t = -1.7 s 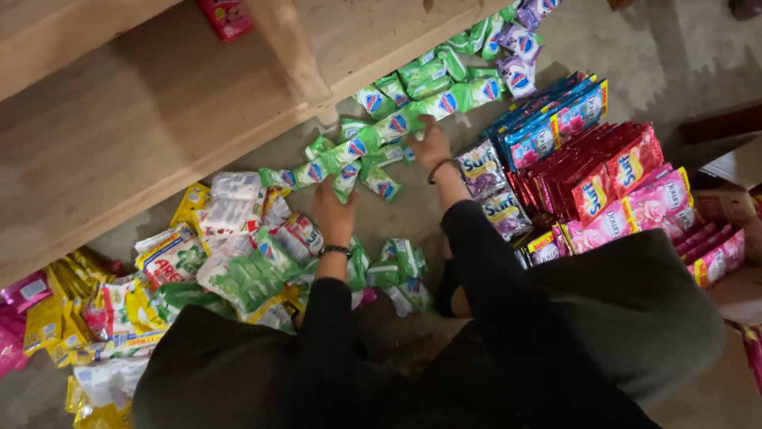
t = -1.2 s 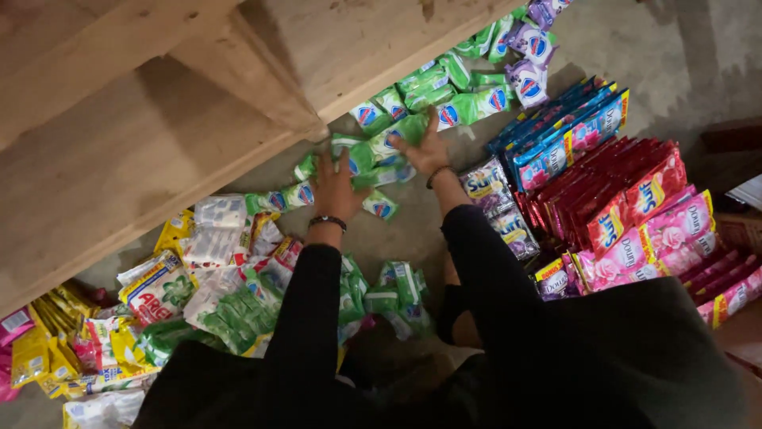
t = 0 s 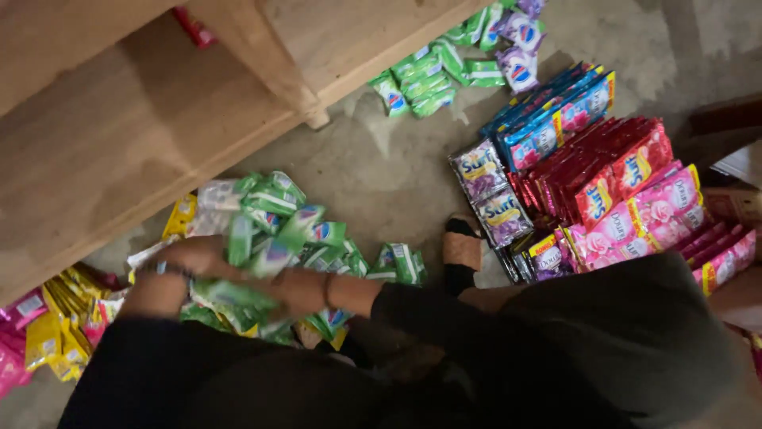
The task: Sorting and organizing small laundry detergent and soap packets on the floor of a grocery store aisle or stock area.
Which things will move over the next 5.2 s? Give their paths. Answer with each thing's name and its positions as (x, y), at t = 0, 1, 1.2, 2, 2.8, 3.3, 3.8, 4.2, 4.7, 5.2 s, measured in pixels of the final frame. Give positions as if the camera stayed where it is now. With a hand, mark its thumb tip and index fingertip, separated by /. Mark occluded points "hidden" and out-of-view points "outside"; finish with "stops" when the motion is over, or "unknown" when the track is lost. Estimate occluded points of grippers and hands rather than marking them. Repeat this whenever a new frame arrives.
folded green Safeguard soap strip: (423, 81) (489, 55) (490, 60) (432, 213) (410, 235) stops
green Safeguard soap strip: hidden hidden hidden hidden hidden (340, 140) (351, 156) stops
purple Safeguard soap strip: (518, 69) (518, 69) (518, 69) (518, 69) (466, 150) (429, 157) (429, 157) (429, 157) (429, 157) (420, 163)
purple Safeguard soap strip: outside outside outside outside outside outside (490, 28) (454, 71) (414, 117) (480, 89)
purple Safeguard soap strip: (522, 31) (522, 31) (522, 31) (522, 31) (494, 74) (411, 167) (459, 136) stops
purple Safeguard soap strip: hidden hidden hidden (433, 156) (428, 198) stops
left hand: (249, 261)/(240, 243) (462, 81)/(441, 41) (467, 79)/(443, 48) (402, 189)/(386, 186) (466, 95)/(441, 73) (362, 188)/(320, 171) (372, 129)/(347, 98) (368, 141)/(342, 114) (312, 200)/(284, 212) (428, 156)/(414, 146)
right hand: (273, 322)/(242, 275) (456, 102)/(484, 64) (453, 99)/(486, 58) (388, 199)/(385, 199) (444, 119)/(467, 88) (370, 175)/(365, 164) (505, 63)/(502, 60) (387, 96)/(387, 74) (395, 158)/(403, 119) (445, 116)/(444, 107)

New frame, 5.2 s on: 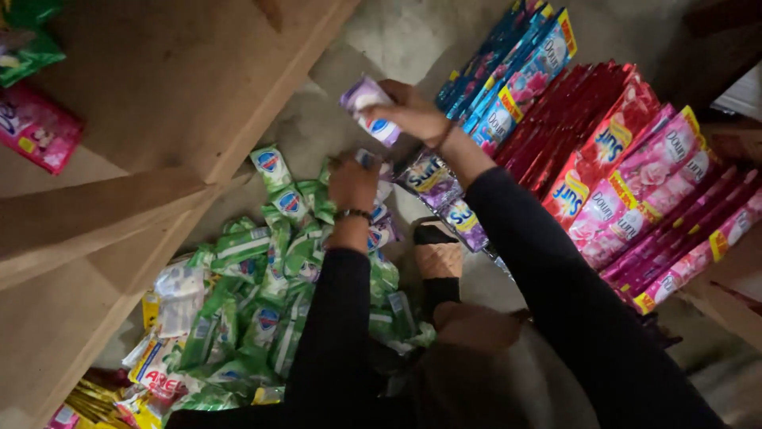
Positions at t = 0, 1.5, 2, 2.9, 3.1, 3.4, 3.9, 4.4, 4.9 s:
purple Safeguard soap strip: (373, 167) (350, 133) (418, 69) (425, 46) stops
purple Safeguard soap strip: (371, 110) (370, 119) (445, 63) (449, 48) stops
purple Safeguard soap strip: (366, 187) (366, 187) (366, 187) (366, 187) (366, 187) (366, 187) (366, 187) (383, 177) (397, 210)
purple Surf sachet stack: (448, 203) (448, 203) (448, 203) (441, 184) (453, 182) (460, 171) stops
left hand: (377, 156)/(359, 150) (350, 143)/(351, 123) (427, 106)/(403, 76) (407, 181)/(392, 166) (422, 165)/(408, 153) (431, 147)/(406, 131) (414, 157)/(398, 131) (375, 178)/(363, 169) (380, 233)/(369, 202)
right hand: (367, 120)/(366, 102) (350, 128)/(353, 103) (446, 26)/(456, 27) (458, 208)/(455, 186) (454, 225)/(447, 207) (469, 217)/(456, 189) (444, 212)/(443, 184) (389, 204)/(386, 179) (400, 227)/(402, 205)

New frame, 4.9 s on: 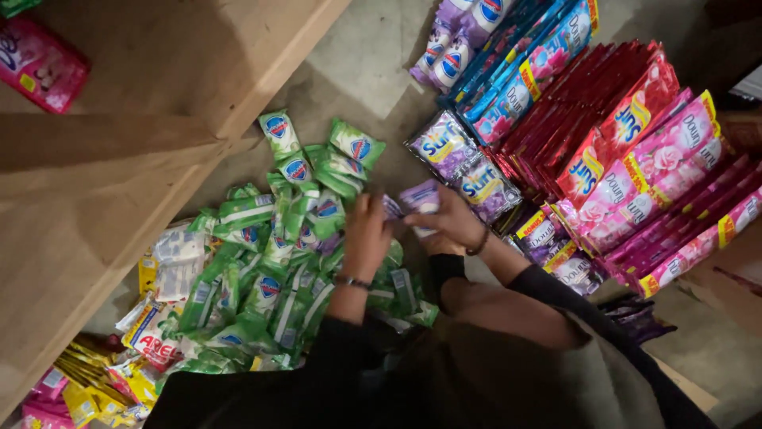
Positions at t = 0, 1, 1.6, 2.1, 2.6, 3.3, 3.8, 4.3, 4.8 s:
purple Safeguard soap strip: (420, 203) (601, 44) (501, 33) hidden hidden hidden hidden hidden hidden
purple Safeguard soap strip: (388, 210) (481, 109) (479, 78) (613, 19) (535, 31) (471, 33) (441, 70) stops
left hand: (387, 223)/(380, 191) (394, 204)/(392, 183) (423, 104)/(420, 102) (480, 12)/outside (499, 91)/(481, 44) (458, 145)/(443, 120) (298, 254)/(295, 250) (357, 256)/(349, 255) (331, 185)/(311, 170)
right hand: (409, 219)/(413, 197) (531, 24)/outside (472, 53)/(490, 24) (490, 105)/outside unknown

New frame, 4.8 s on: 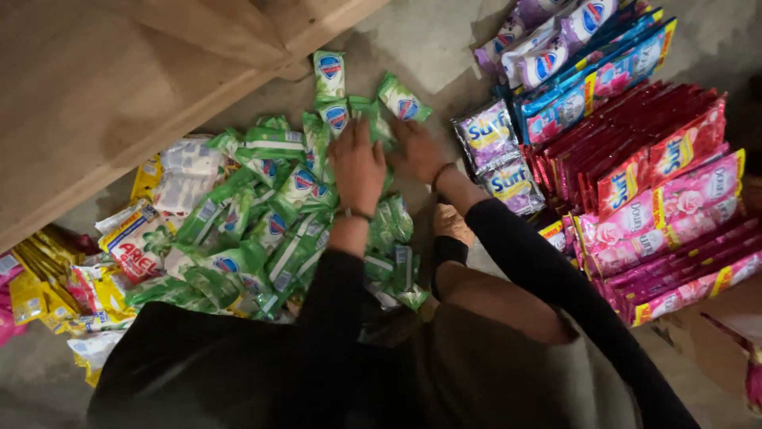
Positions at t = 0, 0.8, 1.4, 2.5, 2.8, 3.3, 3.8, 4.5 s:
green Safeguard soap strip: (371, 125) (394, 115) (514, 94) (526, 134) (494, 203) (492, 167) (418, 177) (443, 83)
left hand: (380, 146)/(367, 124) (403, 159)/(371, 88) (402, 171)/(391, 146) (372, 163)/(371, 147) (313, 154)/(336, 138) (399, 187)/(410, 181) (374, 179)/(398, 167) (418, 88)/(430, 86)
right hand: (386, 158)/(392, 125) (394, 152)/(402, 99) (586, 90)/(642, 22) outside (682, 274)/(698, 173) (589, 160)/(637, 83) (442, 202)/(472, 149) (463, 66)/(475, 47)

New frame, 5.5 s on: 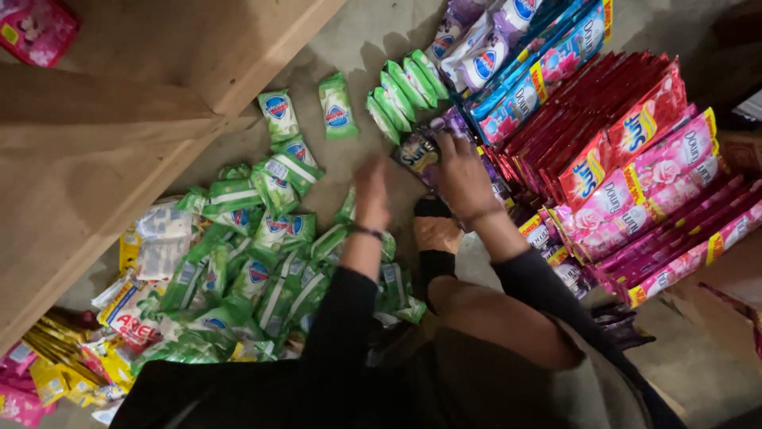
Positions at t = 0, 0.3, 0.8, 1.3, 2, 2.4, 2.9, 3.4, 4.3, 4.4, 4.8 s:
green Safeguard soap strip: (286, 170) (286, 170) (286, 170) (286, 170) (286, 170) (286, 170) (316, 158) (301, 165) (306, 230) (302, 211) (339, 250)
purple Surf sachet stack: (441, 169) (445, 178) (474, 185) (578, 89) (552, 76) stops
left hand: (386, 163)/(382, 159) (416, 185)/(425, 184) (459, 209)/(441, 182) (518, 125)/(534, 82) (402, 206)/(403, 199) (293, 204)/(288, 199) (330, 185)/(297, 174) (315, 194)/(298, 179) (192, 303)/(192, 219) (201, 292)/(193, 206) (314, 260)/(300, 214)
right hand: (429, 166)/(437, 135) (449, 188)/(467, 156) (477, 189)/(482, 169) (570, 149)/(584, 115) (436, 217)/(428, 206) (382, 184)/(369, 170) (352, 198)/(335, 160) (354, 199)/(338, 175) (394, 237)/(380, 185) (388, 234)/(378, 185) (373, 279)/(358, 242)

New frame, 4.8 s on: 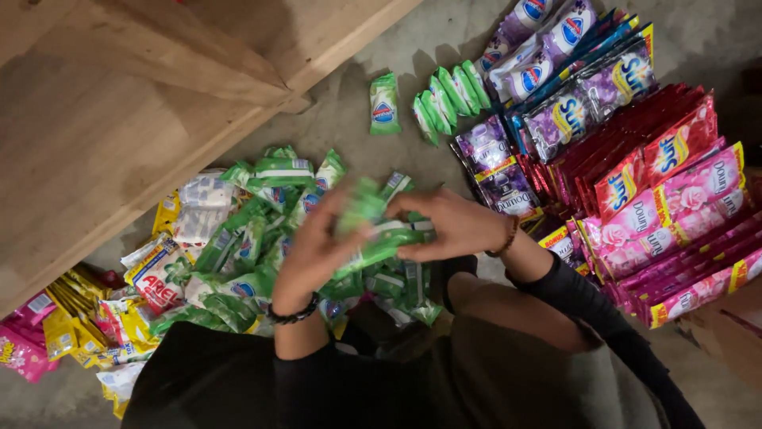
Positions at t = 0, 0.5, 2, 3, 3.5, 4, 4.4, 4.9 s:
folded green Safeguard soap strip: (388, 240) (388, 240) (388, 240) (388, 240) (388, 240) (379, 235) (376, 234) (442, 125)
green Safeguard soap strip: (375, 226) (371, 205) (384, 196) (452, 98) (449, 93) stops
left hand: (356, 225)/(347, 184) (388, 232)/(366, 176) (358, 210)/(350, 183) (446, 120)/(427, 99) (379, 170)/(373, 158) (368, 226)/(353, 211) (372, 217)/(356, 212) (432, 148)/(419, 126)
right hand: (404, 257)/(394, 220) (398, 220)/(387, 173) (436, 197)/(421, 138) (487, 106)/(483, 82) (421, 172)/(418, 161) (392, 238)/(394, 208) (393, 238)/(391, 208) (467, 128)/(470, 106)

